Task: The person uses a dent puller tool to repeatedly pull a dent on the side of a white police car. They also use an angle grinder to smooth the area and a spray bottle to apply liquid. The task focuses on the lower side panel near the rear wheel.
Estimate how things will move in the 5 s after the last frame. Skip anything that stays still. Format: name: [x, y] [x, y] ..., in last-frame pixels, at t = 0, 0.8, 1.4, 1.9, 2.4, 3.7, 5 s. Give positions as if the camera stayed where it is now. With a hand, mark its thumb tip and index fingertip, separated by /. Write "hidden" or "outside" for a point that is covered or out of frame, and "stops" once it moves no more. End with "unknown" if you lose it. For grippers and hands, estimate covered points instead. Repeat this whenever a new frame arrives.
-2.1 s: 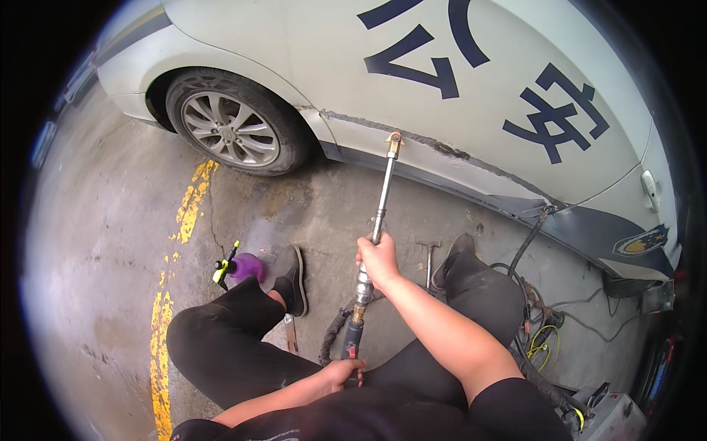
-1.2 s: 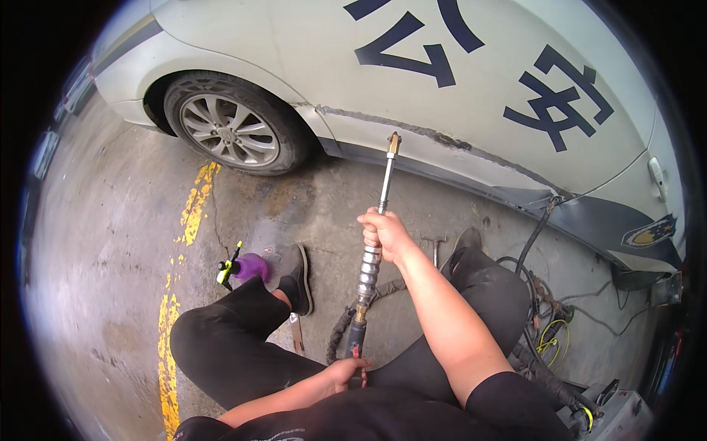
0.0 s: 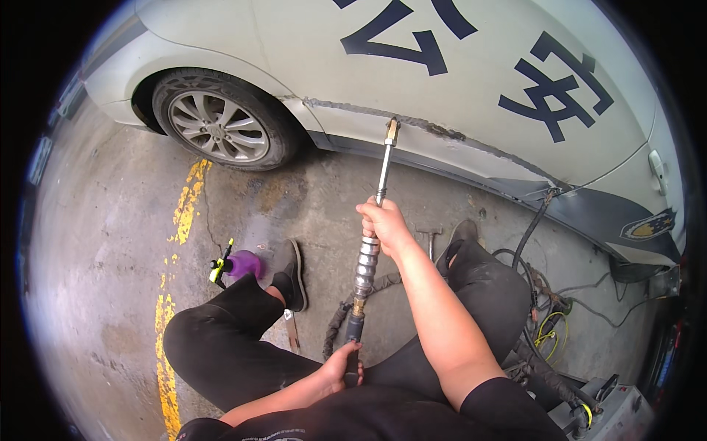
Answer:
right hand: [358, 207]/[373, 211] [356, 218]/[365, 222] [364, 203]/[368, 211] [355, 225]/[362, 228] [360, 197]/[380, 212] [345, 194]/[364, 205] [345, 197]/[360, 205]

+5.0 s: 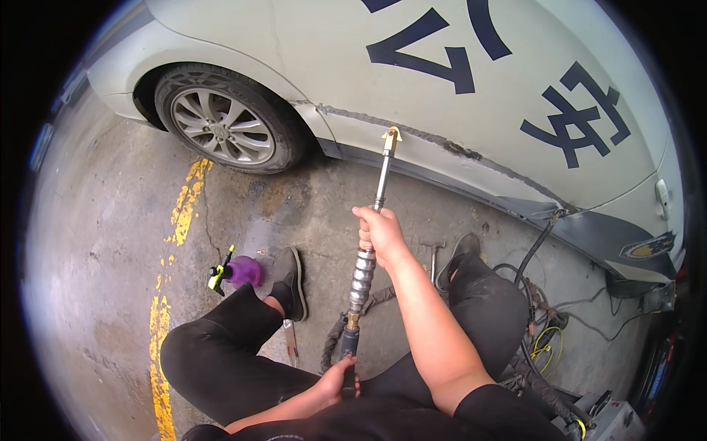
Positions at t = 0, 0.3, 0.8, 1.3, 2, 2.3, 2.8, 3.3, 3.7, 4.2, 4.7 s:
slide hammer dent puller: [365, 263] [364, 264] [366, 261] [363, 267] [356, 262] [366, 273] [413, 284] [425, 279] [422, 277] [425, 277] [431, 275]
left hand: [356, 358]/[355, 366] [359, 357]/[355, 364] [363, 366]/[358, 371] [360, 365]/[356, 372] [358, 365]/[353, 368] [369, 370]/[364, 370] [387, 377]/[379, 380] [394, 370]/[386, 374] [389, 367]/[382, 375] [387, 362]/[381, 369] [388, 378]/[383, 381]
right hand: [355, 211]/[371, 220] [354, 218]/[366, 225] [354, 213]/[366, 213] [345, 226]/[360, 226] [349, 211]/[357, 224] [351, 223]/[368, 227] [410, 240]/[423, 240] [428, 238]/[439, 240] [426, 242]/[436, 242] [426, 247]/[437, 250] [444, 225]/[449, 232]

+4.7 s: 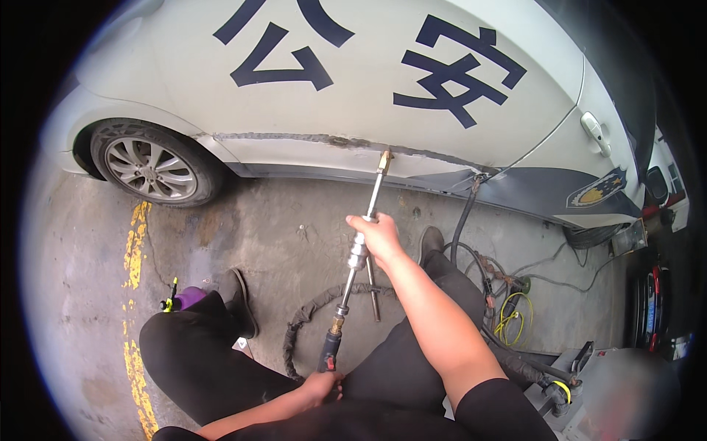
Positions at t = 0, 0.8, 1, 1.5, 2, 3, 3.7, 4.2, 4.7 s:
slide hammer dent puller: [353, 269] [350, 282] [347, 277] [350, 275] [350, 278] [345, 274] [344, 273] [344, 273] [337, 279]
left hand: [343, 377]/[338, 382] [340, 382]/[335, 387] [339, 376]/[336, 380] [338, 376]/[334, 381] [339, 380]/[336, 384] [335, 377]/[331, 381] [328, 359]/[330, 374] [341, 371]/[334, 380] [335, 377]/[331, 381]
right hand: [350, 218]/[359, 223] [336, 270]/[343, 270] [336, 264]/[344, 263] [351, 210]/[368, 221] [346, 215]/[357, 221] [341, 212]/[356, 223] [340, 210]/[354, 221] [334, 231]/[347, 228] [327, 253]/[333, 256]

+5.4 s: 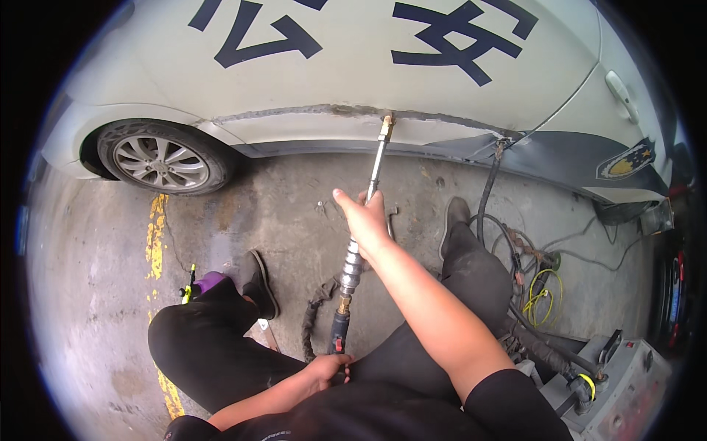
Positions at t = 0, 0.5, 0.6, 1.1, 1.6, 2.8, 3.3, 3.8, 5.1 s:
left hand: [354, 357]/[347, 363] [355, 361]/[349, 366] [355, 360]/[349, 365] [355, 355]/[348, 363] [346, 341]/[345, 357] [355, 347]/[348, 359] [355, 360]/[353, 363] [356, 363]/[352, 366] [356, 356]/[348, 363]
right hand: [347, 187]/[359, 195] [356, 198]/[374, 208] [354, 199]/[372, 208] [353, 197]/[373, 206] [353, 197]/[373, 207] [344, 217]/[352, 221] [347, 226]/[353, 231] [356, 202]/[376, 211] [348, 239]/[358, 234]

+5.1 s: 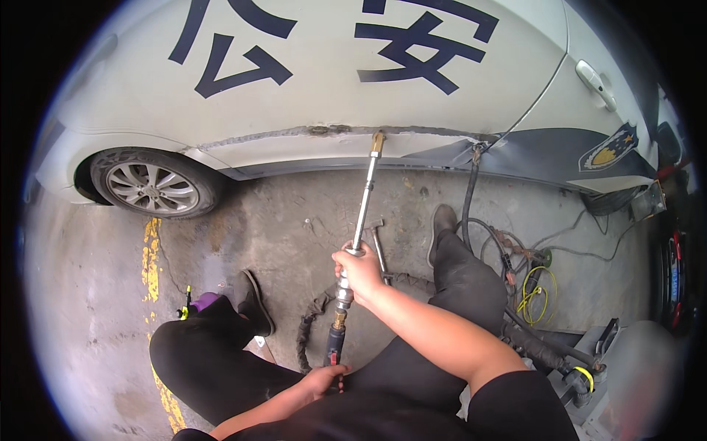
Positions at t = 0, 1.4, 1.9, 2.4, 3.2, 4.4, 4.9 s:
slide hammer dent puller: [348, 272] [361, 260] [363, 262] [358, 264] [365, 260] [360, 269] [366, 260]
left hand: [350, 366]/[343, 374] [347, 352]/[345, 362] [359, 360]/[351, 370] [356, 366]/[353, 371] [357, 358]/[348, 368] [359, 362]/[351, 370] [358, 367]/[351, 373]
right hand: [333, 254]/[343, 248] [356, 211]/[368, 215] [356, 199]/[362, 208] [346, 219]/[357, 221] [360, 205]/[378, 216] [356, 212]/[365, 220] [352, 215]/[366, 218]

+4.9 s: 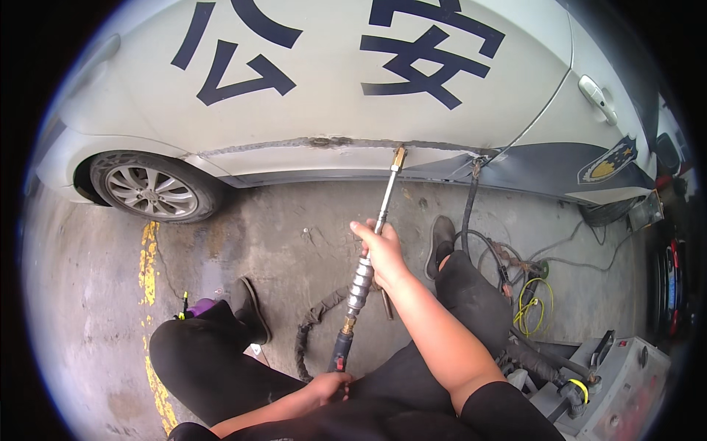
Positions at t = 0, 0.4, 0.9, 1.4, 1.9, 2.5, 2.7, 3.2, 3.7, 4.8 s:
slide hammer dent puller: [365, 272] [366, 277] [370, 271] [371, 270] [372, 270] [366, 274] [367, 276] [370, 274] [379, 272] [377, 269]
left hand: [354, 377]/[347, 383] [355, 380]/[349, 386] [355, 370]/[348, 379] [349, 359]/[348, 371] [354, 356]/[352, 370] [356, 369]/[348, 378] [357, 369]/[348, 377] [359, 373]/[348, 380] [361, 365]/[351, 374] [356, 356]/[352, 366]
right hand: [352, 227]/[365, 230] [368, 221]/[383, 237] [369, 217]/[382, 231] [371, 213]/[384, 230] [372, 215]/[380, 230] [364, 225]/[367, 236] [356, 249]/[361, 256] [372, 216]/[386, 229] [380, 218]/[395, 229] [377, 215]/[390, 225]

